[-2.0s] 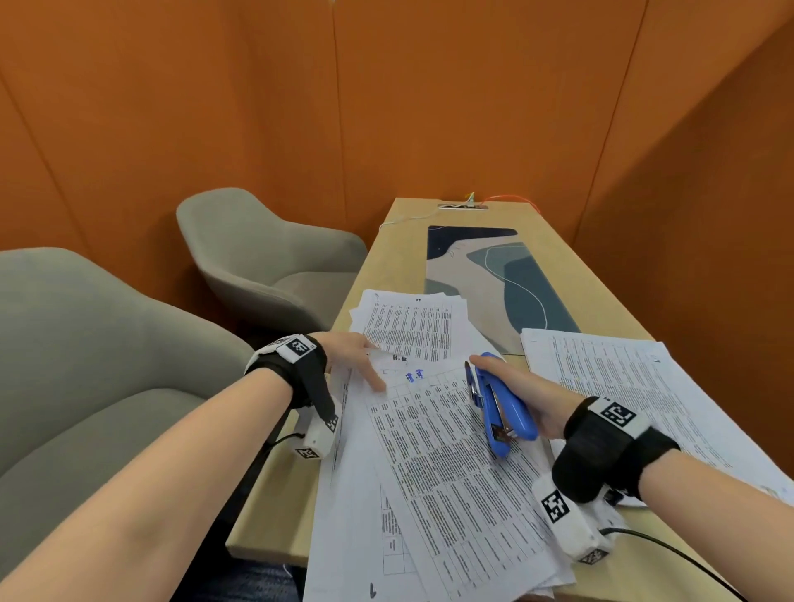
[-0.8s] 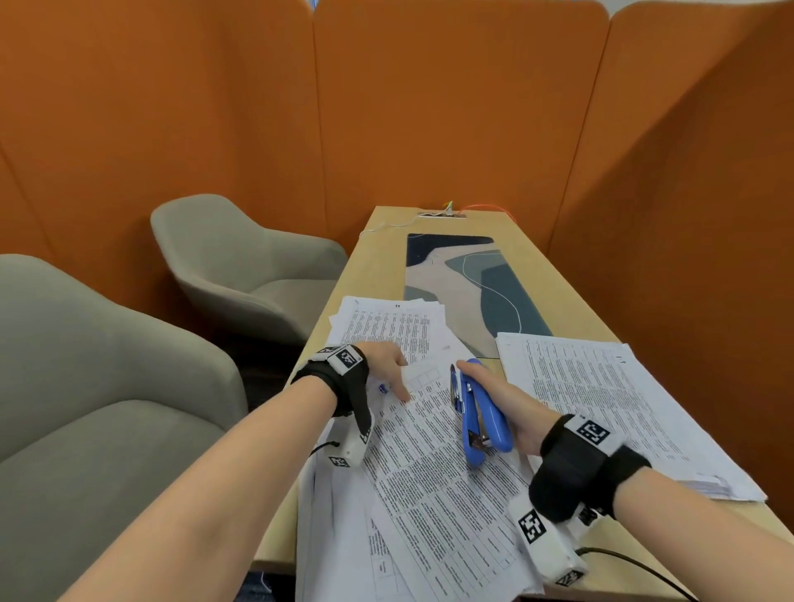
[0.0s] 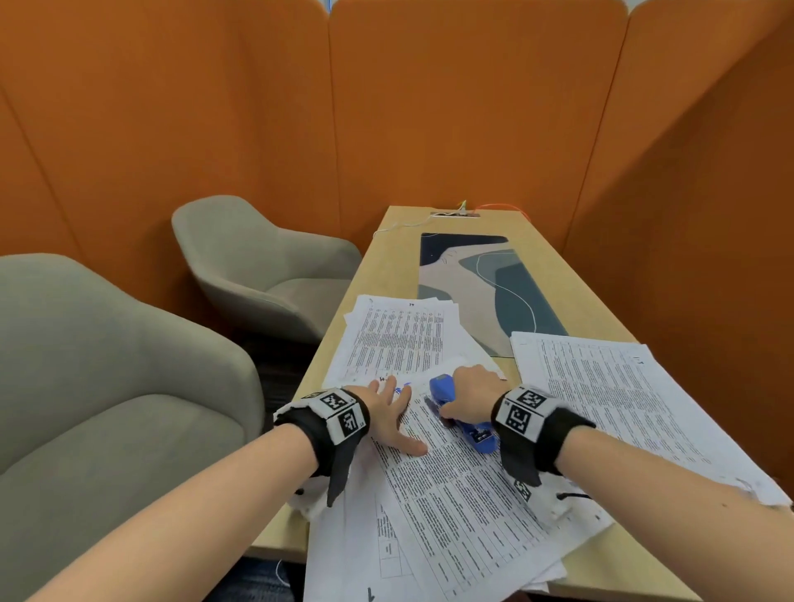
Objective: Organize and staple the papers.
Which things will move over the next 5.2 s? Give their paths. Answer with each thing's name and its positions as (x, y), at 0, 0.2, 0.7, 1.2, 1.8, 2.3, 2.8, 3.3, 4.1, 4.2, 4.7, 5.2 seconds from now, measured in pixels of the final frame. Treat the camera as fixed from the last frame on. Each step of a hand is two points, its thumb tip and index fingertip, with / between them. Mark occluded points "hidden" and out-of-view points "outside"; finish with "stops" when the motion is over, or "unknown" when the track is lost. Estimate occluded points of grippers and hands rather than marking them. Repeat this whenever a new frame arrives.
blue stapler: (462, 415) (455, 410) (451, 408) (449, 404) (441, 396) (433, 374) (451, 356) (473, 397) (501, 411) stops
printed sheets with blue mark: (457, 490) (455, 488) (454, 486) (450, 485) (444, 484) (449, 474) (447, 460) stops
left hand: (424, 451)/(408, 384) (424, 453)/(408, 384) (425, 454)/(407, 386) (448, 444)/(404, 377) (453, 448)/(404, 378) (450, 448)/(403, 379) (435, 358)/(435, 361) (386, 317)/(387, 316) outside outside outside outside
right hand: (442, 407)/(460, 397) (443, 398)/(453, 392) (434, 392)/(445, 386) (432, 406)/(458, 406) (435, 390)/(453, 388) (428, 366)/(442, 362) (446, 354)/(461, 355) (469, 382)/(485, 387) outside outside outside outside

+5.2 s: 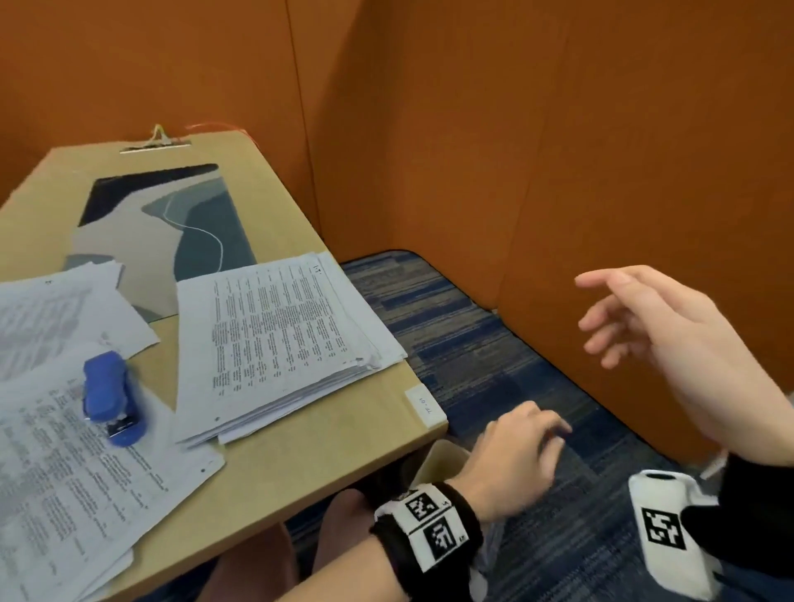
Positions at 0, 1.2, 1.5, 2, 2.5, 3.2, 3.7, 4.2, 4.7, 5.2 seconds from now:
blue stapler: (113, 397) outside outside hidden hidden hidden hidden hidden hidden hidden
printed sheets with blue mark: (68, 484) (91, 482) (56, 458) outside outside outside outside outside outside outside
left hand: (560, 437)/(569, 430) outside/(2, 380) outside outside outside outside outside outside outside outside
right hand: (614, 272)/(573, 281) (125, 343)/(121, 344) (81, 329)/(139, 298) (22, 267)/(27, 244) outside outside outside outside outside outside

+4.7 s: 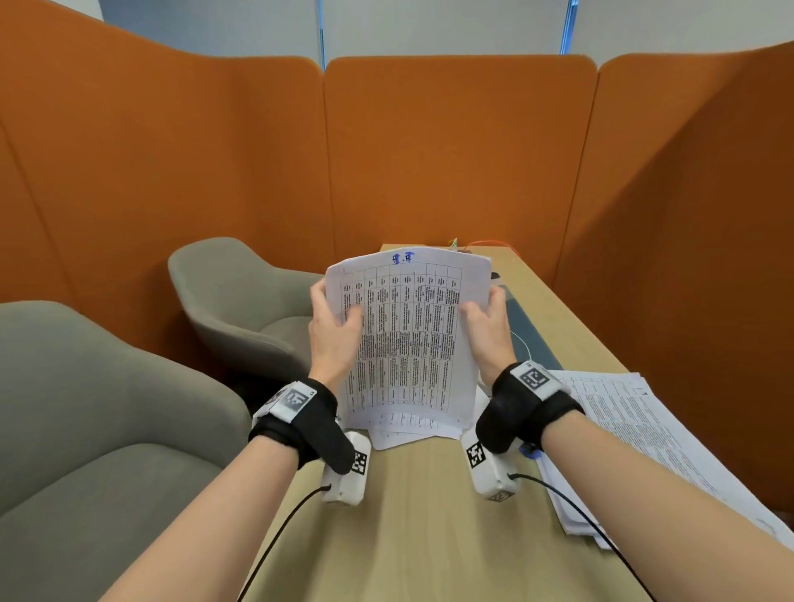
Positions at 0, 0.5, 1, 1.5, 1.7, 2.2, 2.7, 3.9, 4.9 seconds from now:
blue stapler: (530, 447) (530, 447) (530, 447) (509, 429) (501, 403) (384, 339) (359, 348) (344, 330) (506, 325)
printed sheets with blue mark: (408, 341) (410, 361) (418, 493) (420, 490) (419, 485) (417, 474) (419, 487) (411, 483) (408, 426)
left hand: (354, 304)/(339, 278) (356, 317)/(353, 300) (352, 418)/(357, 419) (352, 419)/(349, 418) (353, 415)/(345, 412) (359, 399)/(358, 396) (372, 388)/(366, 387) (400, 364)/(391, 358) (372, 334)/(377, 337)
right hand: (465, 303)/(474, 285) (473, 334)/(464, 311) (483, 455)/(477, 443) (501, 411)/(516, 425) (508, 390)/(510, 395) (396, 335)/(411, 338) (370, 330)/(380, 333) (369, 284)/(380, 313) (506, 264)/(487, 288)

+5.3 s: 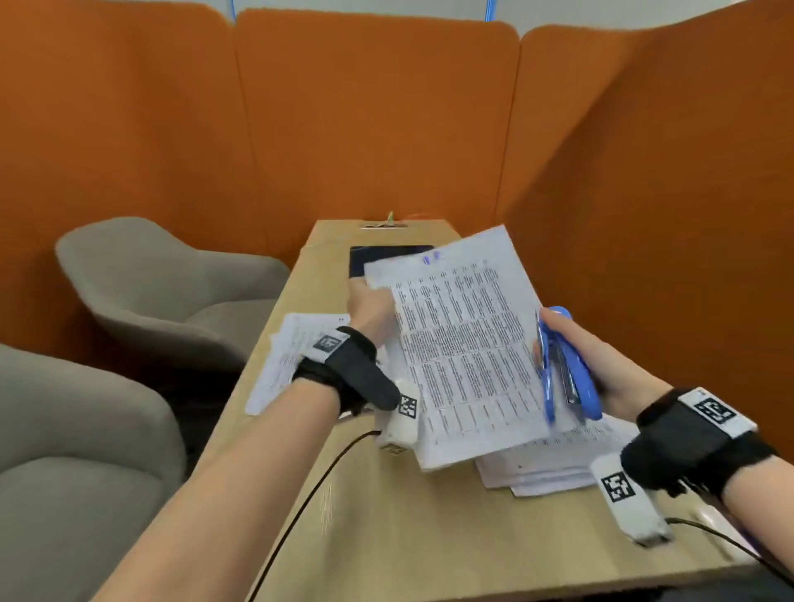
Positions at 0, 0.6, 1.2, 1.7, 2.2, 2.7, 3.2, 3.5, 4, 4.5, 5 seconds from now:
blue stapler: (567, 366) (593, 388) (479, 393) (501, 363) (421, 401) (410, 429) (417, 427) (415, 420) (365, 439) (363, 433) (358, 428)
printed sheets with blue mark: (465, 344) (532, 404) stops
printed sheets with black mark: (295, 357) (330, 356) (330, 360) (344, 432) (373, 502) (369, 508) (372, 507) (377, 512) (384, 520) (384, 522) (383, 514)
left hand: (379, 290)/(368, 280) (395, 411)/(359, 386) (323, 364)/(319, 372) (384, 421)/(359, 448) (349, 478)/(361, 446) (328, 412)/(316, 409) (331, 428)/(326, 415) (333, 420)/(336, 366) (353, 485)/(308, 414) (354, 486)/(310, 413) (363, 488)/(314, 412)
right hand: (539, 314)/(523, 340) (554, 349)/(577, 385) (455, 346)/(453, 370) (482, 314)/(476, 345) (390, 366)/(400, 395) (383, 402)/(391, 425) (402, 405)/(402, 417) (393, 416)/(401, 418) (353, 430)/(362, 418) (354, 425)/(362, 418) (356, 428)/(374, 419)

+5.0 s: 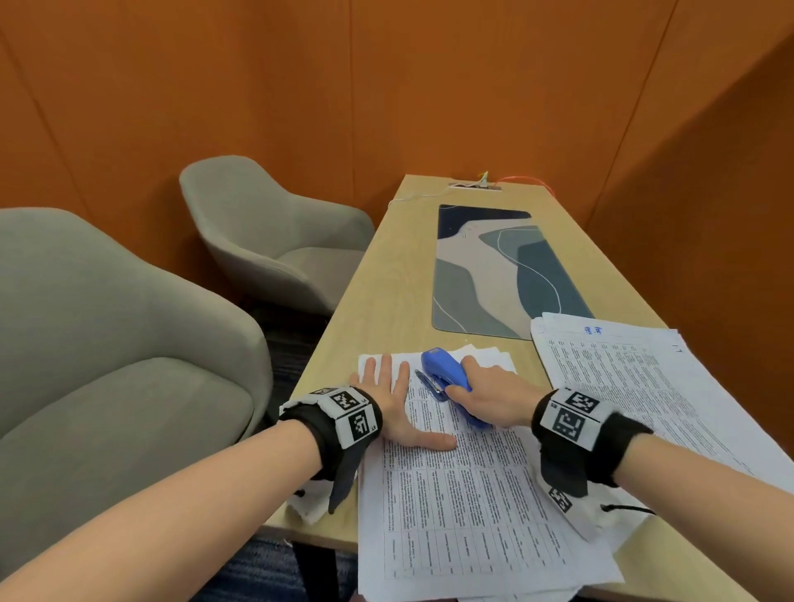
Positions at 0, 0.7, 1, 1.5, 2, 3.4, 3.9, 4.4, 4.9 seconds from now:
blue stapler: (453, 386) (473, 350) (519, 400) (514, 386) (507, 379) (567, 367) (580, 366) stops
printed sheets with black mark: (459, 474) (464, 475) (464, 477) (458, 475) (461, 477) (453, 458) (412, 372) (456, 246) (444, 266)
left hand: (449, 445)/(402, 362) (448, 452)/(405, 358) (486, 424)/(450, 374) (484, 436)/(451, 358) (484, 433)/(447, 357) (442, 397)/(428, 343) (402, 275)/(434, 255) (396, 185)/(334, 161) (369, 229)/(376, 228)
right hand: (447, 386)/(463, 380) (477, 356)/(488, 367) (510, 397)/(526, 398) (496, 382)/(510, 378) (493, 379)/(503, 372) (548, 354)/(559, 353) (524, 296)/(527, 283) (532, 251)/(525, 228) (510, 251)/(504, 231)

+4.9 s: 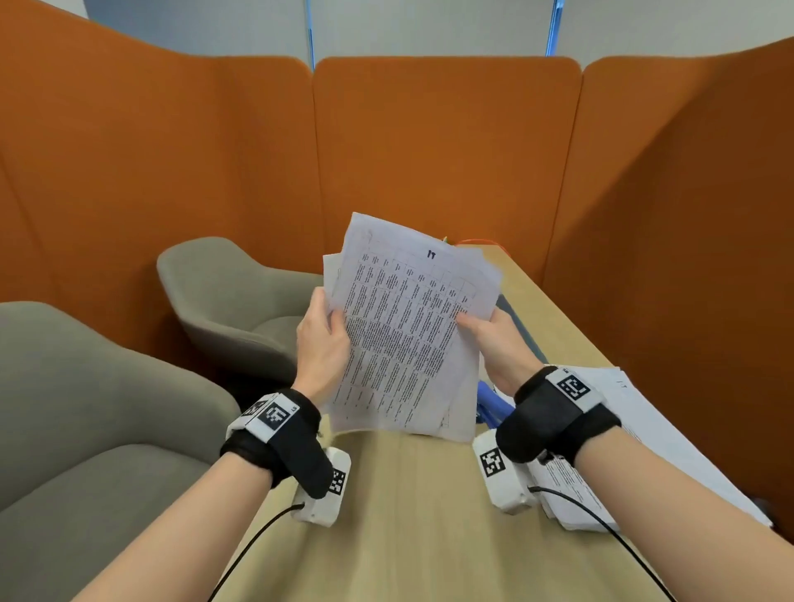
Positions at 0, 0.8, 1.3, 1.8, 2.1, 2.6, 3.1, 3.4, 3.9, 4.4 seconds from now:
blue stapler: (493, 406) (493, 406) (493, 406) (493, 406) (487, 406) (521, 393) (714, 439) outside outside outside
printed sheets with black mark: (407, 329) (386, 328) (375, 329) (353, 366) (369, 443) (352, 439) (352, 439) (352, 439) (352, 439) hidden
left hand: (334, 306)/(341, 304) (332, 320)/(320, 303) (331, 329)/(306, 319) (308, 339)/(301, 328) (317, 416)/(314, 408) (478, 387)/(471, 391) (579, 411)/(571, 404) (670, 412)/(678, 414) outside outside
right hand: (455, 315)/(449, 298) (436, 307)/(443, 295) (430, 333)/(440, 318) (493, 382)/(499, 367) (492, 409)/(501, 403) (509, 392)/(511, 380) (609, 414)/(617, 408) (751, 447)/(760, 444) outside outside

